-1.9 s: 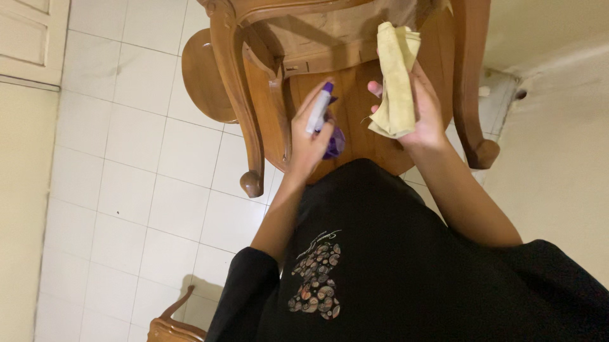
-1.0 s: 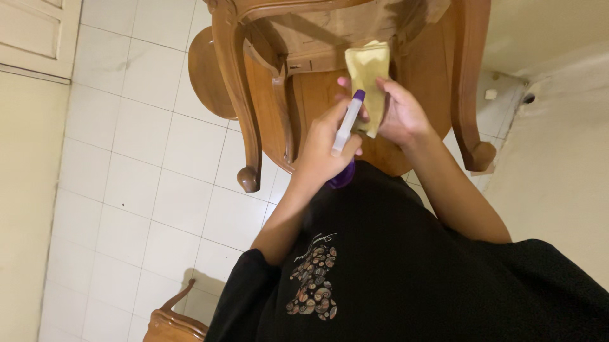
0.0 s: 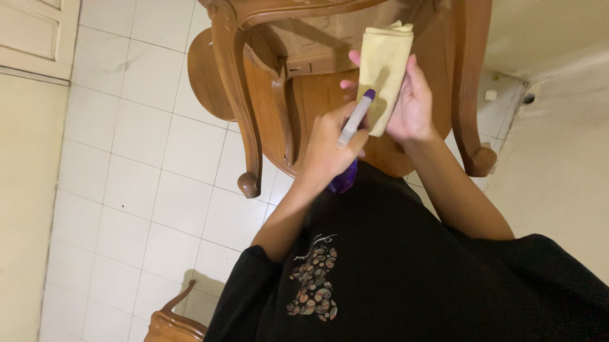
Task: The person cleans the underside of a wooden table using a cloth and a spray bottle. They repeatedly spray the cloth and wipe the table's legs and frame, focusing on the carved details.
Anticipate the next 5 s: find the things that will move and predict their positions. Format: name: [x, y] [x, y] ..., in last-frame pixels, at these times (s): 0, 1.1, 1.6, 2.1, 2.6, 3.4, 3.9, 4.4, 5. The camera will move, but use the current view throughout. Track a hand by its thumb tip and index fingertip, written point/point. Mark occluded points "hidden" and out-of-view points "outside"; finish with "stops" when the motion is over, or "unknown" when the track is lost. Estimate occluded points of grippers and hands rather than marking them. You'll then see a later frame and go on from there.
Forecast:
folded yellow cloth: [383, 76] [408, 51] [419, 44] [429, 52] [434, 52] [422, 42] [420, 46] [418, 42] [429, 25]
purple and white spray bottle: [349, 143] [358, 138] [360, 130] [333, 109] [344, 97] stops
left hand: [362, 130]/[367, 126] [364, 130]/[369, 127] [364, 134]/[373, 119] [343, 103]/[334, 89] [351, 108]/[334, 86] [334, 136]/[320, 106] [288, 139]/[284, 121] [273, 100]/[246, 65] [332, 56]/outside
right hand: [415, 55]/[373, 41] [445, 35]/[403, 12] [461, 27]/[418, 5] [470, 39]/[433, 16] [475, 41]/[439, 14] [443, 46]/[429, 2] [433, 62]/[437, 6] [427, 51]/[444, 2] [418, 55]/outside

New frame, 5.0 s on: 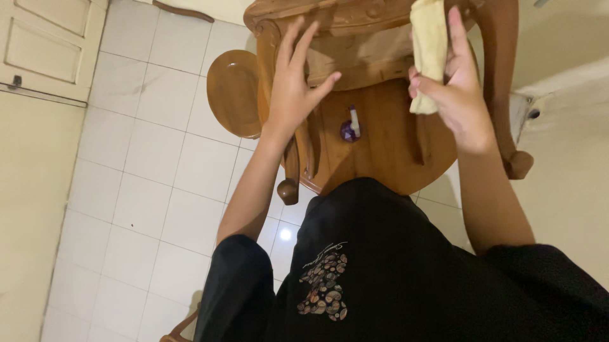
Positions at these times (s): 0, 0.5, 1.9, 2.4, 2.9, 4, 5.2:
folded yellow cloth: [429, 52] [449, 16] [444, 27] [378, 25] hidden outside [408, 20]
right hand: [419, 79]/[455, 14] [442, 40]/outside [433, 51]/[442, 13] [376, 59]/[384, 5] [457, 35]/[458, 27] [425, 36]/outside [412, 38]/[409, 9]

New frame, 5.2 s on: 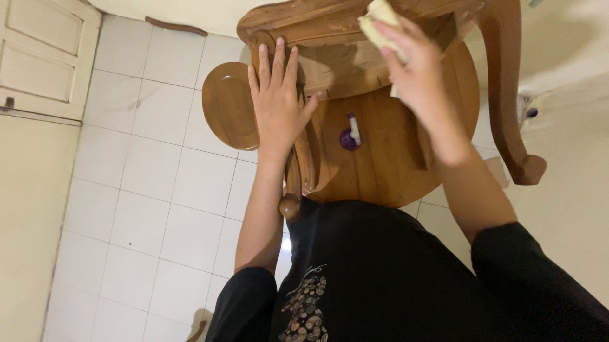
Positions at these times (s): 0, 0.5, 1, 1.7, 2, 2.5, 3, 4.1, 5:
folded yellow cloth: [384, 33] [444, 4] [346, 49] [409, 28] [417, 40] [431, 7] [301, 37] [433, 15] [469, 10]
left hand: [318, 95]/[292, 49] [317, 101]/[289, 53] [318, 100]/[288, 53] [318, 95]/[285, 51] [317, 95]/[285, 51] [315, 95]/[283, 47] [299, 89]/[267, 47] [306, 87]/[273, 48] [313, 83]/[281, 44]
right hand: [391, 51]/[385, 23] [431, 34]/outside [345, 82]/[332, 35] [406, 63]/[407, 6] [418, 67]/[422, 13] [409, 46]/outside [319, 81]/[294, 44] [432, 23]/outside [465, 13]/[474, 0]

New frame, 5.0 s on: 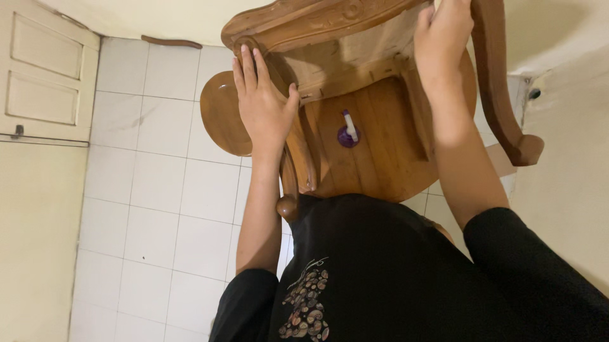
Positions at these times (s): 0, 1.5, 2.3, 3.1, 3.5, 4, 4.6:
folded yellow cloth: [437, 4] hidden hidden [269, 41] [355, 32] [281, 40] [364, 18]
left hand: [291, 86]/[255, 51] [290, 92]/[247, 50] [287, 90]/[247, 51] [272, 88]/[242, 56] [275, 87]/[243, 54] stops
right hand: [434, 8]/outside [364, 53]/outside [371, 45]/outside [297, 52]/[268, 26] [379, 34]/[378, 30] [298, 50]/[290, 35] [398, 24]/[384, 13]

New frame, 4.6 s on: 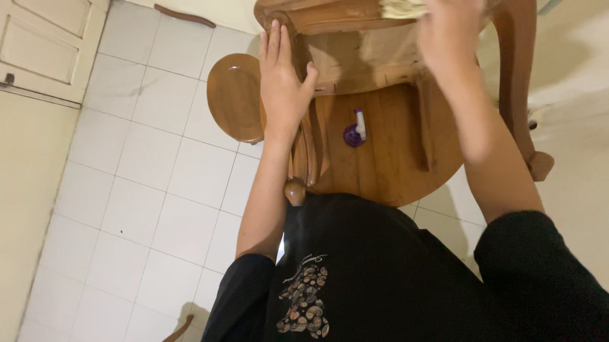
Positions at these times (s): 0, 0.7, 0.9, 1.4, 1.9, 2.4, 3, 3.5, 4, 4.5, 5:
folded yellow cloth: [404, 9] outside [375, 16] outside [402, 33] [462, 4] [439, 5] [401, 35] [412, 15] [414, 36] [397, 21]
left hand: [307, 66]/[280, 26] [311, 67]/[278, 23] [312, 65]/[279, 23] [308, 63]/[279, 24] [310, 63]/[280, 23] [310, 64]/[280, 24] [309, 66]/[280, 26] [308, 64]/[279, 26] [309, 66]/[280, 27] [311, 73]/[280, 30] [311, 87]/[284, 38]
right hand: [438, 20]/[426, 6] [415, 32]/outside [366, 47]/outside [411, 23]/outside [405, 60]/[408, 1] [443, 31]/outside [430, 34]/outside [403, 61]/[409, 3] [414, 49]/outside [420, 47]/outside [386, 59]/[411, 4]

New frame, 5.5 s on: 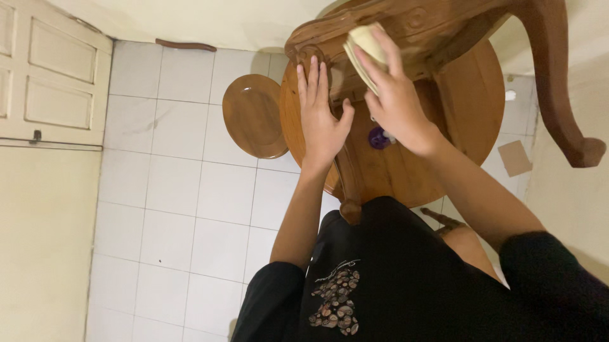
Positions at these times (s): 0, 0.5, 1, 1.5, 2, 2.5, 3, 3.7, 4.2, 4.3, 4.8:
folded yellow cloth: [366, 55] [372, 45] [378, 26] [363, 34] [461, 19] [453, 10] [395, 36] [342, 45] [395, 43] [385, 35] [359, 38]
left hand: [345, 102]/[323, 62] [346, 96]/[325, 56] [343, 92]/[322, 53] [336, 102]/[317, 56] [334, 106]/[308, 65] [336, 113]/[310, 70] [335, 113]/[309, 70] [334, 109]/[306, 66] stops
right hand: [369, 88]/[351, 48] [390, 74]/[364, 42] [392, 60]/[372, 33] [380, 52]/[355, 31] [464, 38]/[451, 8] [434, 55]/outside [383, 83]/[380, 24] [364, 67]/[328, 37] [410, 53]/[389, 16] [384, 58]/[376, 20] [371, 54]/[356, 32]

